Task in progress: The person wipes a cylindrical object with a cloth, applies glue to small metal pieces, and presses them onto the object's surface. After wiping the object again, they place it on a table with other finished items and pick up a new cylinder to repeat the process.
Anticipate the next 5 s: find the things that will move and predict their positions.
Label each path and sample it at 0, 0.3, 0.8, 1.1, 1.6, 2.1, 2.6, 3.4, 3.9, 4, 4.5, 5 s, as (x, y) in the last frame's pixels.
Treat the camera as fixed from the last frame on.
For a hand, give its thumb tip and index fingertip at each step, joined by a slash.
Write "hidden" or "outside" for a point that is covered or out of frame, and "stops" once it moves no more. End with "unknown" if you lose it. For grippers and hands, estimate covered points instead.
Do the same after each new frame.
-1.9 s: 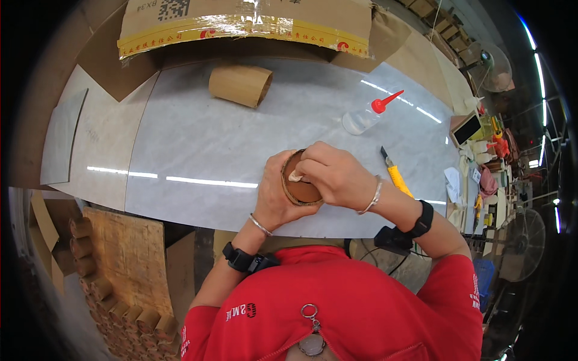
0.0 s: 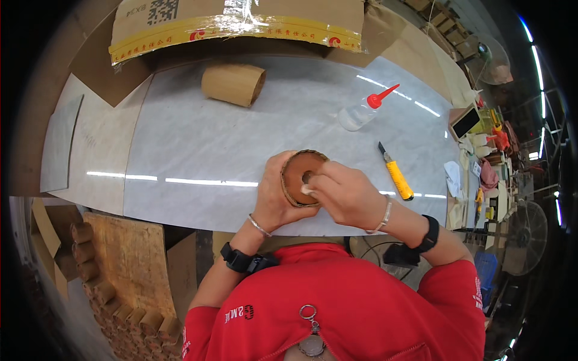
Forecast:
brown cylinder wrapped in cardboard: (304, 179) (307, 180) (304, 178) (309, 178) (307, 179) (305, 179) (302, 166) (285, 156) (288, 160) (289, 160) (291, 161) (294, 161)
stained white cloth: (308, 189) (310, 196) (298, 172) (319, 171) (319, 196) (313, 204) (351, 193) (304, 159) (290, 141) (297, 160) (289, 164) (314, 166)
left hand: (319, 201)/(295, 153) (317, 202)/(297, 154) (319, 200)/(297, 152) (321, 200)/(299, 153) (321, 202)/(301, 154) (319, 202)/(299, 155) (282, 140)/(289, 139) (293, 200)/(269, 132) (303, 187)/(277, 135) stops
right hand: (319, 194)/(316, 186) (318, 201)/(312, 192) (315, 174)/(309, 169) (328, 186)/(322, 180) (335, 189)/(327, 188) (330, 199)/(328, 193) (346, 186)/(346, 182) (303, 156)/(299, 144) (296, 148)/(296, 141) (304, 162)/(302, 154) (303, 172)/(301, 162) (328, 164)/(322, 161)

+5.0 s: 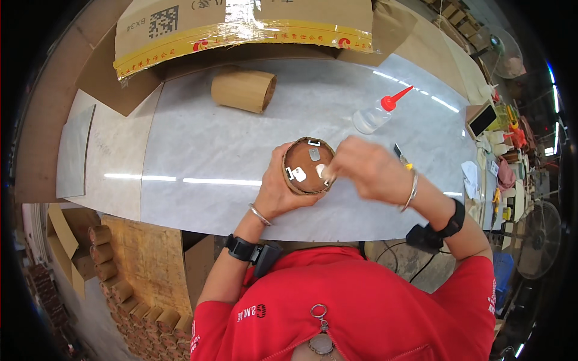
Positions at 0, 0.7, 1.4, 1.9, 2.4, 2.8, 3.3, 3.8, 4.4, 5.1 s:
stained white cloth: (328, 173) (293, 175) (298, 173) (311, 191) (316, 190) (311, 149) (317, 160) (323, 171) (361, 191) (326, 167)
right hand: (342, 171)/(336, 169) (297, 171)/(299, 165) (309, 172)/(313, 162) (329, 196)/(322, 190) (332, 194)/(322, 189) (323, 151)/(320, 142) (309, 180)/(299, 173) (334, 176)/(331, 169) (361, 183)/(359, 176) (335, 161)/(330, 153)

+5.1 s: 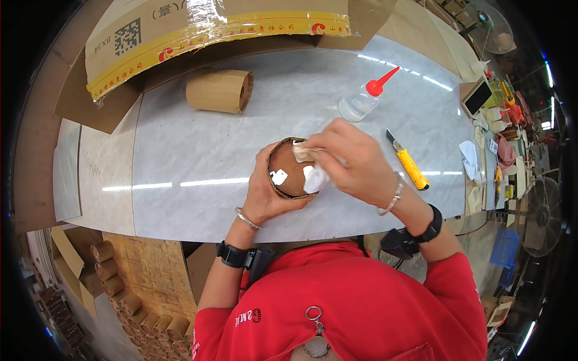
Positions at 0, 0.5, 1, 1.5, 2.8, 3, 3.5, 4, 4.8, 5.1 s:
brown cylinder wrapped in cardboard: (294, 169) (294, 168) (298, 167) (297, 168) (133, 284) (127, 282) (128, 281) (110, 297) hidden hidden
brown cylinder wrapped in cardboard: (219, 91) (219, 91) (219, 91) (219, 91) (219, 91) (219, 91) (219, 91) (219, 91) (225, 93) (293, 123)
stained white cloth: (312, 165) (313, 179) (342, 177) (349, 177) (256, 194) (251, 189) (261, 198) (339, 213) (359, 209) (375, 205)
left hand: (311, 197)/(281, 142) (312, 198)/(283, 143) (312, 198)/(281, 142) (315, 183)/(285, 134) (136, 270)/(138, 289) (130, 270)/(135, 290) (136, 270)/(141, 287) (104, 235)/(101, 231) (223, 120)/(221, 71) (303, 158)/(274, 103)
right hand: (320, 157)/(313, 149) (324, 182)/(311, 177) (349, 172)/(341, 165) (351, 169)/(344, 162) (247, 195)/(249, 184) (246, 193)/(248, 185) (252, 198)/(257, 191) (333, 210)/(331, 201) (361, 204)/(357, 197) (375, 199)/(372, 193)

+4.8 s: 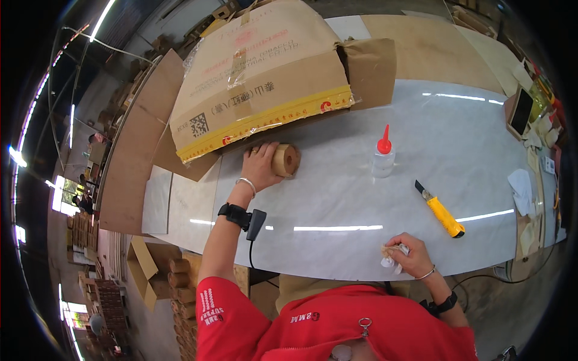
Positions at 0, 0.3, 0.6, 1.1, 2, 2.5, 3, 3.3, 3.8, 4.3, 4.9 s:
brown cylinder wrapped in cardboard: (279, 160) (321, 184) (349, 207) (362, 218) (377, 223) (372, 226) (374, 229) (378, 230) (370, 219) (376, 223) (375, 223)
stained white cloth: (391, 256) (405, 253) (415, 258) (410, 231) (377, 204) (374, 206) (372, 209) (356, 248) (369, 210) (365, 226) (360, 244)
left hand: (281, 180)/(275, 142) (333, 211)/(310, 168) (362, 232)/(337, 191) (346, 251)/(335, 195) (387, 247)/(370, 201) (384, 243)/(368, 203) (382, 252)/(372, 203) (373, 258)/(378, 207) (372, 257)/(357, 201) (369, 249)/(380, 198) (371, 248)/(372, 196)
right hand: (393, 252)/(391, 245) (405, 248)/(404, 241) (414, 249)/(413, 243) (409, 226)/(410, 217) (381, 212)/(382, 207) (359, 222)/(356, 220) (374, 214)/(374, 210) (366, 248)/(362, 244) (373, 213)/(372, 209) (376, 231)/(374, 229) (369, 243)/(366, 240)

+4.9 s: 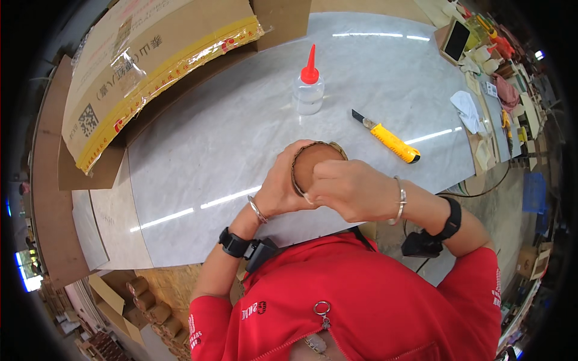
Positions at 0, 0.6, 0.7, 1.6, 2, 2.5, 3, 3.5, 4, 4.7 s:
stained white cloth: (310, 199) (301, 195) (314, 202) (310, 173) (308, 159) (288, 189) (294, 184) (302, 160) (307, 178) (314, 204)
left hand: (322, 197)/(306, 138) (325, 195)/(306, 141) (324, 206)/(321, 146) (325, 203)/(307, 149) (332, 203)/(307, 146) (328, 200)/(313, 153) (327, 202)/(314, 152) (332, 203)/(312, 150) (328, 207)/(314, 152) (327, 212)/(306, 149)
right hand: (320, 194)/(315, 192) (310, 193)/(309, 190) (325, 205)/(324, 202) (306, 195)/(297, 183) (321, 165)/(316, 152) (301, 195)/(290, 184) (308, 193)/(298, 182) (316, 179)/(307, 168) (318, 196)/(307, 185) (329, 206)/(322, 202)

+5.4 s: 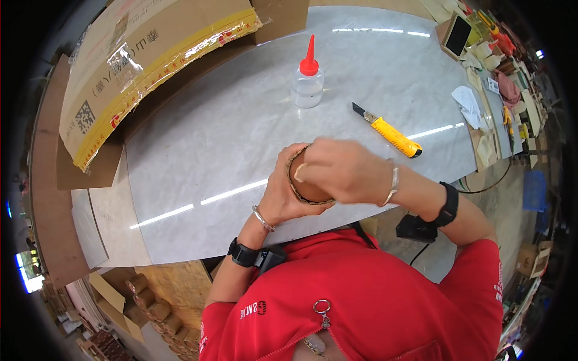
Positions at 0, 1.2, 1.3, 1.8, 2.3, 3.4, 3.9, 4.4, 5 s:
brown cylinder wrapped in cardboard: (314, 175) (314, 174) (314, 174) (315, 174) (317, 175) (302, 168) (306, 168) (300, 155) (300, 155)
stained white cloth: (300, 173) (329, 177) (326, 180) (312, 181) (297, 182) (356, 167) (341, 154) (345, 137) (319, 145)
right hand: (322, 182)/(311, 175) (325, 179)/(327, 176) (322, 180)/(324, 177) (325, 176)/(328, 169) (318, 181)/(313, 175) (356, 169)/(346, 155) (324, 148)/(323, 141) (336, 130)/(332, 120) (328, 148)/(324, 136)

